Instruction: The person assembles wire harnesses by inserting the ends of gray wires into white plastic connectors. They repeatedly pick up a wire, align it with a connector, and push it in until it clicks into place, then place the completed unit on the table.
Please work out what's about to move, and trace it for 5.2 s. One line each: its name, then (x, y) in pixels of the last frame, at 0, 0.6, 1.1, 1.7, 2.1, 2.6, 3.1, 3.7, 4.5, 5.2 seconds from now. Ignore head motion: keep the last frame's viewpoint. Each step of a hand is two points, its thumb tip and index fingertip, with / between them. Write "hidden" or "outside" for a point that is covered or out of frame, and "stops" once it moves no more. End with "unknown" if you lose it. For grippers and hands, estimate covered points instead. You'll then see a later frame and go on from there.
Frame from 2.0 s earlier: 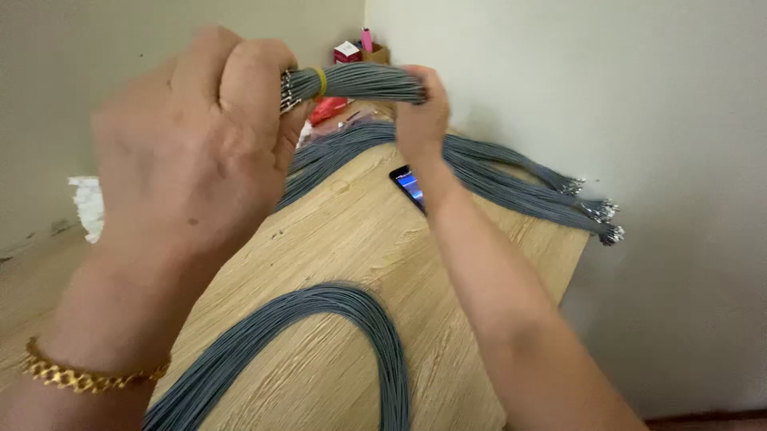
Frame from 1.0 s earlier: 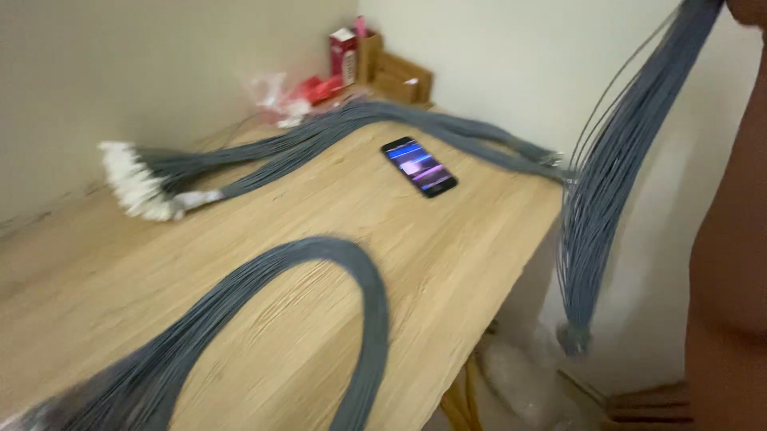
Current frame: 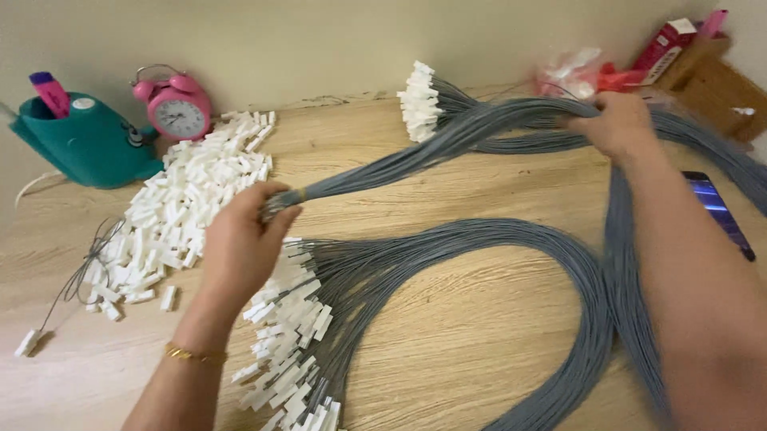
large gray wire bundle with metal tips: (563, 110) (507, 155) (487, 168) (494, 175) (487, 176) (495, 174) (527, 164) (491, 170) stops
yellow rubber band: (302, 194) (308, 204) (309, 203) (304, 180) (299, 185) (299, 183) (331, 159) hidden hidden hidden
left hand: (296, 210)/(291, 196) (309, 215)/(296, 194) (304, 213)/(293, 182) (308, 187)/(301, 188) (299, 189)/(294, 192) (301, 194)/(300, 198) (331, 210)/(333, 217) (237, 189)/(220, 136) (181, 167)/(207, 128) (237, 186)/(258, 152)
right hand: (557, 121)/(578, 114) (533, 164)/(544, 150) (329, 209)/(320, 196) (325, 190)/(321, 194) (319, 198)/(318, 197) (325, 192)/(318, 189) (338, 176)/(343, 165) (332, 173)/(332, 164) (337, 186)/(324, 174) (331, 196)/(311, 185)

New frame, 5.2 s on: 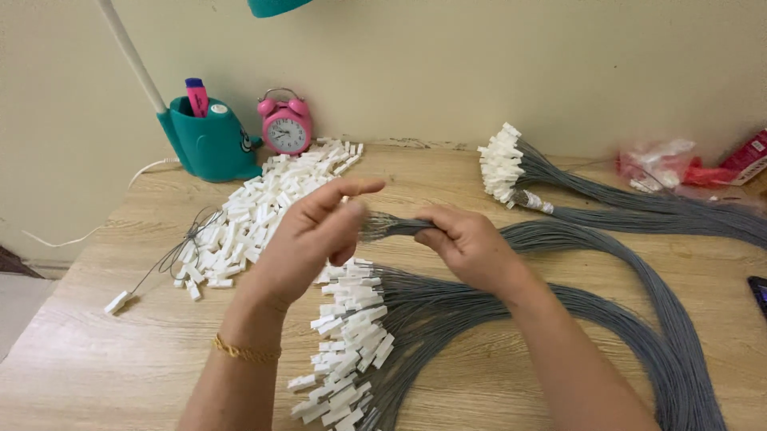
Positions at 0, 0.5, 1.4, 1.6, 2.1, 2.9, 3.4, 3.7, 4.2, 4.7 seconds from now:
large gray wire bundle with metal tips: (575, 236) (573, 242) (634, 248) (634, 248) (634, 248) (580, 239) (560, 238) (575, 240) (568, 233) (595, 238)
yellow rubber band: hidden hidden (407, 229) (442, 223) hidden hidden (675, 247) stops
left hand: (360, 205)/(381, 179) (299, 176)/(314, 167) (417, 244)/(428, 248) (456, 244)/(475, 235) (337, 254)/(344, 224) (342, 231)/(350, 222) (319, 224)/(331, 213) (336, 236)/(346, 224) (428, 273)/(413, 238) (467, 264)/(434, 245)
right hand: (420, 230)/(404, 217) (403, 240)/(391, 231) (443, 259)/(422, 219) (497, 248)/(487, 232) (699, 244)/(699, 247) (479, 254)/(439, 242) (468, 284)/(449, 248) (496, 265)/(472, 247) (489, 257)/(476, 244) (490, 251)/(479, 238)

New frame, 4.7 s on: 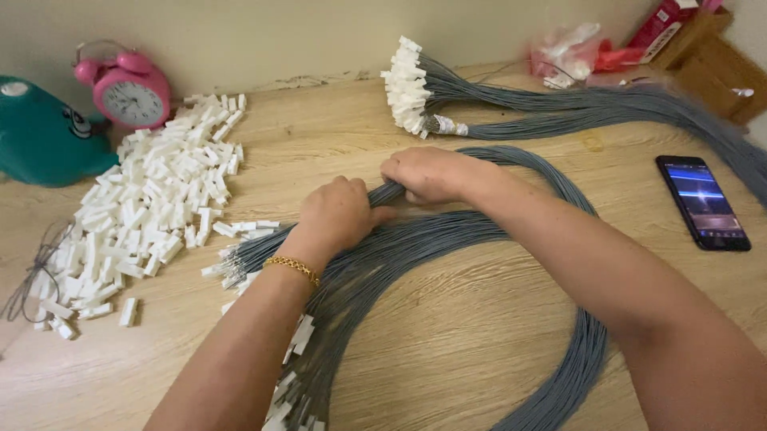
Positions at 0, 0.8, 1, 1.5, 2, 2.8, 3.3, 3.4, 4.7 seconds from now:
large gray wire bundle with metal tips: (509, 156) (501, 155) (511, 150) (424, 153) (497, 176) (487, 180) (492, 173) stops
small bunch of gray wires: hidden hidden hidden hidden hidden (308, 373) (299, 326) (294, 320) (363, 186)
left hand: (390, 211)/(352, 198) (382, 196)/(369, 181) (348, 204)/(341, 191) (274, 278)/(269, 274) outside/(333, 388) outside/(292, 352) (269, 363)/(258, 321) (269, 348)/(262, 317) (371, 366)/(365, 325)
right hand: (410, 191)/(397, 180) (401, 184)/(391, 174) (417, 172)/(402, 165) (441, 161)/(431, 163) (447, 274)/(433, 273) (313, 387)/(314, 380) (315, 325)/(315, 326) (308, 314)/(308, 323) (309, 121)/(297, 114)

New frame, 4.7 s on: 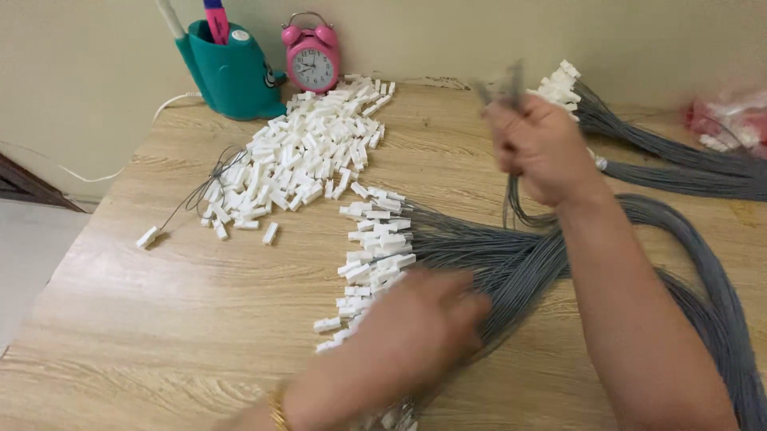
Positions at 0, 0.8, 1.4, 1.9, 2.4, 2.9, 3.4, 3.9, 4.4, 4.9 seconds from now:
small bunch of gray wires: (513, 180) (462, 151) (467, 145) (469, 146) (475, 148) (476, 148) (472, 151) (471, 150) (467, 152) (460, 155)
white plastic connector on wire: hidden (384, 193) (424, 152) (428, 157) (413, 159) (412, 159) (417, 156) (419, 159) stops
left hand: (473, 345)/(479, 305) (378, 194)/(387, 186) (423, 152)/(425, 143) (423, 150)/(424, 148) (406, 158)/(415, 149) (404, 158)/(413, 150) (407, 155)/(415, 146) (409, 156)/(416, 148) (411, 155)/(418, 149) (414, 159)/(421, 154)
right hand: (488, 108)/(474, 100) (437, 161)/(442, 165) (439, 147)/(441, 154) (437, 152)/(442, 153) (449, 155)/(448, 153) (452, 157)/(451, 152) (447, 159)/(448, 157) (446, 161)/(448, 158) (443, 163)/(445, 163) (439, 163)/(439, 164)

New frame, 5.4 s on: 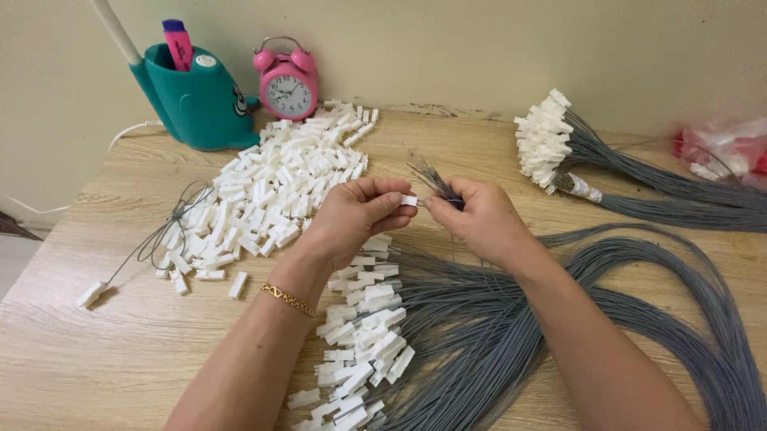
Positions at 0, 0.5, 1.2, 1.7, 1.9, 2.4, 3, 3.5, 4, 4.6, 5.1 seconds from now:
small bunch of gray wires: (452, 196) (447, 199) (448, 199) (448, 199) (447, 199) (469, 162) (416, 214) (441, 199) (450, 185) (423, 215) (492, 169)
white plastic connector on wire: (407, 200) (406, 202) (408, 202) (407, 200) (409, 202) (398, 193) (394, 194) (412, 189) hidden hidden (459, 157)
white plastic connector on wire: hidden hidden hidden hidden hidden hidden hidden (375, 246) (378, 244) (381, 237) (405, 268)
left hand: (400, 196)/(405, 189) (398, 196)/(405, 189) (400, 198)/(408, 191) (398, 195)/(404, 187) (401, 196)/(406, 189) (388, 190)/(394, 181) (387, 189)/(388, 179) (379, 225)/(380, 219) (373, 255)/(373, 241) (376, 240)/(372, 233) (401, 270)/(400, 262)
right hand: (429, 206)/(432, 208) (426, 206)/(429, 211) (425, 206)/(429, 210) (428, 202)/(428, 208) (428, 201)/(428, 203) (458, 174)/(453, 189) (402, 221)/(404, 225) (430, 203)/(432, 215) (437, 193)/(438, 194) (408, 238)/(416, 222) (488, 178)/(496, 179)

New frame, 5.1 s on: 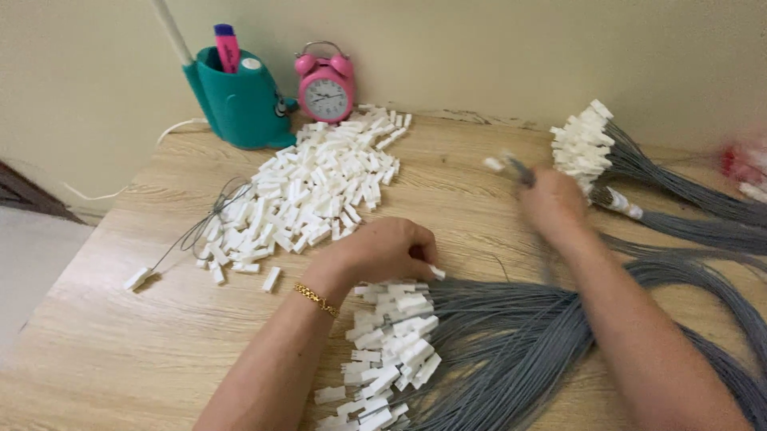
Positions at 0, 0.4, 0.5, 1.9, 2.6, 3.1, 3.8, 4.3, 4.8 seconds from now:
small bunch of gray wires: (526, 177) (534, 175) (530, 175) (482, 209) (486, 212) (499, 207) stops
white plastic connector on wire: (436, 272) (433, 254) (432, 237) (443, 218) (445, 225) (439, 216) stops
left hand: (432, 274)/(431, 265) (427, 263)/(430, 251) (427, 250)/(430, 234) (440, 207)/(442, 207) (448, 219)/(448, 217) (432, 213)/(442, 203) (435, 221)/(440, 197) (440, 221)/(444, 197) (441, 222)/(444, 199)
right hand: (521, 186)/(530, 187) (525, 178)/(540, 185) (518, 176)/(535, 185) (464, 217)/(465, 218) (465, 226)/(465, 227) (480, 226)/(481, 225) stops

